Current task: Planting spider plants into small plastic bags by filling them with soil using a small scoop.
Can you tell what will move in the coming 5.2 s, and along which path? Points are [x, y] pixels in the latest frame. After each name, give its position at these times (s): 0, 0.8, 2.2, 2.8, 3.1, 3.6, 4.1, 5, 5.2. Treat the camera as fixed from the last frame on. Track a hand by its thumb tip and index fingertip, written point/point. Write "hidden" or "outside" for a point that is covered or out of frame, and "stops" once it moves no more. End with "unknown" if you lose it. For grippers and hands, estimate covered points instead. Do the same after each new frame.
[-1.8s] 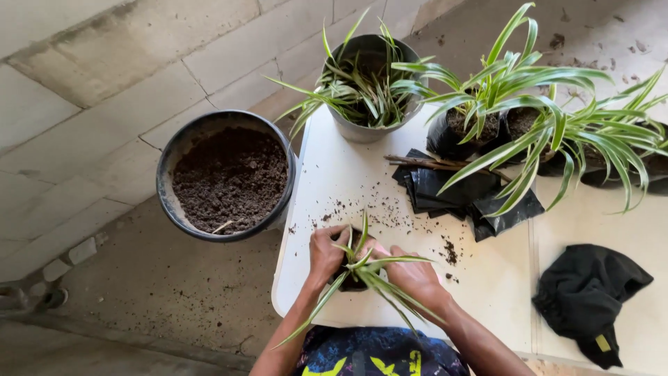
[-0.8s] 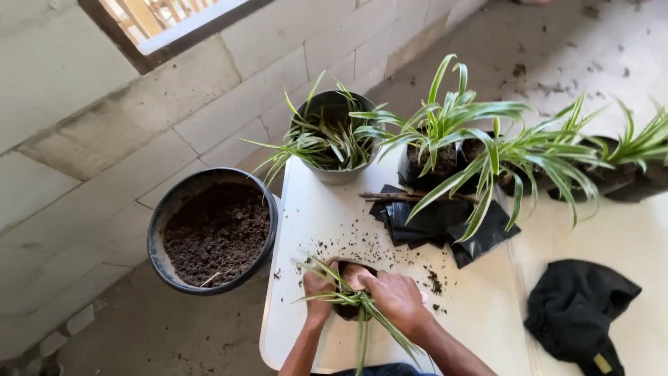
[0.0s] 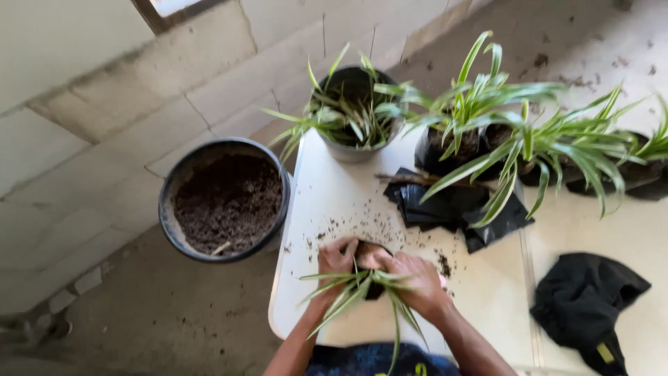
small pink scoop: [372, 257] [369, 260] [407, 246] [394, 266] [380, 264] [388, 270] [390, 271] [392, 260] [392, 260]
small spider plant: [369, 277] [372, 282] [379, 279] [357, 289] [355, 293] [356, 296] [356, 294] [357, 289] [358, 276]
left hand: [355, 242]/[359, 239] [354, 243]/[358, 238] [390, 281]/[382, 254] [374, 279]/[369, 282] [368, 285]/[367, 289] [370, 283]/[368, 290] [369, 280]/[367, 287] [375, 275]/[371, 282] [381, 261]/[375, 268]
right hand: [372, 272]/[383, 266] [385, 270]/[375, 268] [430, 270]/[419, 249] [416, 284]/[402, 274] [397, 278]/[390, 277] [410, 295]/[397, 287] [408, 291]/[399, 286] [410, 269]/[397, 270] [409, 272]/[397, 270]

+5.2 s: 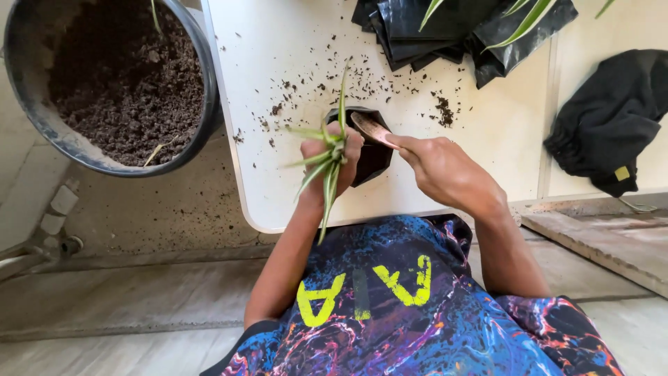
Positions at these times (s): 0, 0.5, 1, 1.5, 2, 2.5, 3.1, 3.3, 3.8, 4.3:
small pink scoop: [376, 132] [380, 145] [392, 162] [388, 163] [383, 143] [389, 77] [173, 71] [192, 89] [201, 106] [148, 85]
small spider plant: [336, 153] [327, 139] [329, 140] [331, 141] [329, 153] [351, 146] stops
left hand: [362, 131]/[356, 141] [346, 116]/[355, 137] [348, 117]/[348, 138] [359, 118]/[350, 140] [354, 138]/[348, 146] [98, 265]/[106, 148] [118, 123]/[105, 119] [113, 125]/[105, 121] [104, 131]/[101, 127] [112, 136]/[109, 128]
right hand: [401, 145]/[385, 142] [408, 156]/[391, 155] [418, 175]/[410, 171] [426, 183]/[406, 176] [414, 154]/[407, 155] [423, 101]/[408, 75] [195, 53]/[197, 63] [193, 53]/[212, 65] [204, 91]/[216, 89] [151, 67]/[159, 65]

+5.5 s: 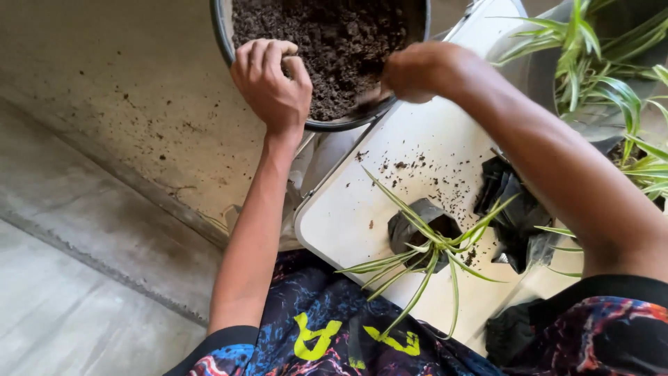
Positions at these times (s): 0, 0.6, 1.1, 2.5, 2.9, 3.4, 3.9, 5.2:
small pink scoop: [372, 96] [347, 102] [355, 112] [358, 74] [371, 70] [357, 32] [349, 35] [367, 19]
right hand: [411, 79]/[387, 85] [379, 98]/[390, 110] [382, 96]/[377, 106] [386, 70]/[394, 73] [401, 69]/[412, 63] [397, 26]/[375, 11] [368, 35]/[369, 45] [385, 40]/[381, 12]

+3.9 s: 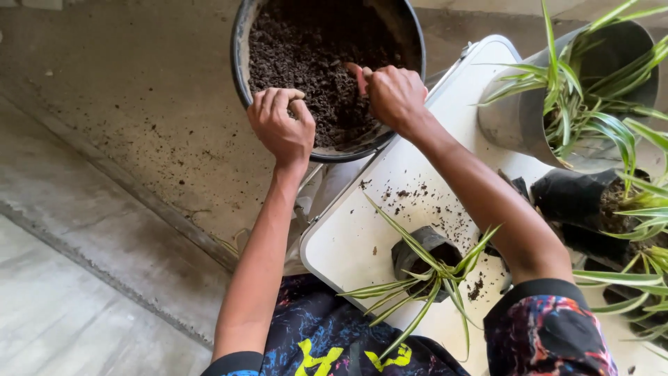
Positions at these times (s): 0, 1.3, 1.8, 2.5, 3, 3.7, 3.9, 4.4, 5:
small pink scoop: [357, 76] [372, 63] [413, 94] [528, 265] [527, 284] [532, 294] [529, 293] [540, 296] [482, 289]
small spider plant: [440, 274] [440, 274] [440, 274] [440, 274] [440, 274] [440, 274] [431, 268] [446, 292] [454, 306]
left hand: [289, 101]/[303, 98] [290, 104]/[303, 103] [294, 105]/[307, 103] [406, 261]/[399, 248] [407, 263]/[412, 260] [398, 260]/[444, 265] [407, 263]/[443, 258] [452, 290]/[447, 281] [460, 304]/[445, 303]
right hand: [375, 76]/[376, 84] [389, 81]/[385, 57] [434, 119]/[427, 92] [548, 291]/[539, 258] [542, 313]/[541, 280] [539, 321]/[541, 292] [538, 316]/[541, 288] [546, 321]/[551, 294] [493, 319]/[493, 297]

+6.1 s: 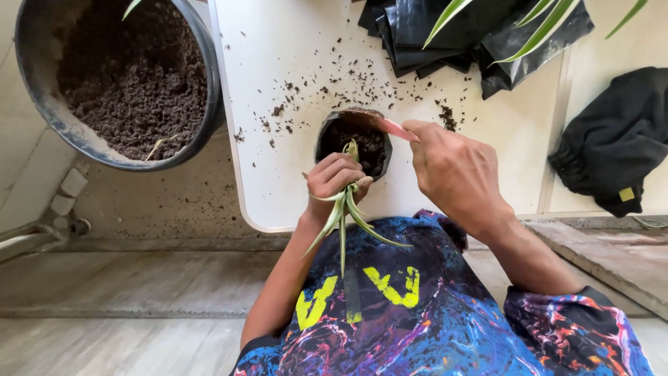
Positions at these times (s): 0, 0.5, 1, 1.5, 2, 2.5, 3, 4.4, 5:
small pink scoop: [380, 124] [350, 142] [356, 140] [366, 137] [381, 157] [380, 173] [383, 165] [388, 163] [393, 150]
small spider plant: [345, 188] [349, 196] [348, 196] [336, 186] [329, 176] [332, 170] [330, 172] [341, 158] [344, 159]
left hand: [371, 177]/[363, 181] [373, 207]/[365, 198] [366, 194]/[363, 192] [352, 183]/[353, 185] [349, 161]/[348, 172] [351, 155]/[347, 168] [349, 156]/[346, 166] [378, 140]/[366, 154] [381, 145]/[371, 158]
right hand: [412, 142]/[409, 129] [374, 146]/[377, 152] [382, 144]/[392, 156] [386, 150]/[388, 152] [405, 177]/[405, 172] [414, 187]/[407, 191] [412, 172]/[414, 181] [401, 182]/[406, 185] [403, 173]/[407, 169]

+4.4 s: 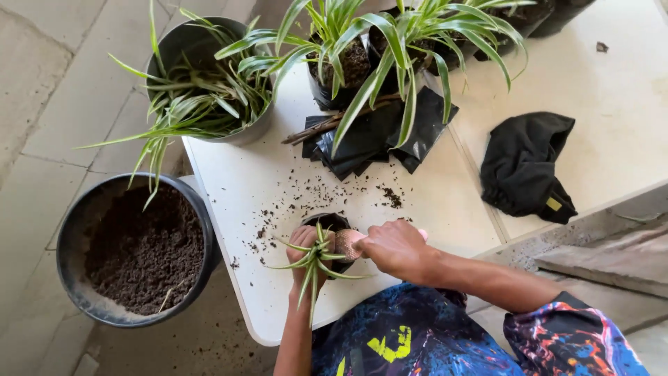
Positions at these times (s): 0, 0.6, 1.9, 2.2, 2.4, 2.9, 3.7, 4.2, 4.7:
small pink scoop: [350, 243] [349, 233] [176, 235] [126, 249] [136, 263] [154, 260] [309, 209] [374, 228] [373, 227]
small spider plant: [316, 253] [319, 252] [336, 239] [336, 239] [336, 239] [336, 239] [336, 239] [336, 239] [350, 239]
left hand: [333, 229]/[329, 242] [334, 232]/[332, 244] [105, 321]/[116, 307] [131, 301]/[143, 289] [127, 307]/[143, 289] [131, 304]/[146, 289] [325, 267]/[318, 232] [337, 267]/[342, 236] [327, 271]/[350, 257]
right hand: [364, 255]/[371, 256] [362, 247]/[367, 244] [216, 234]/[188, 220] [160, 238]/[124, 237] [166, 256]/[138, 253] [172, 257]/[170, 250] [341, 226]/[314, 191] [397, 250]/[383, 232] [398, 252]/[382, 221]

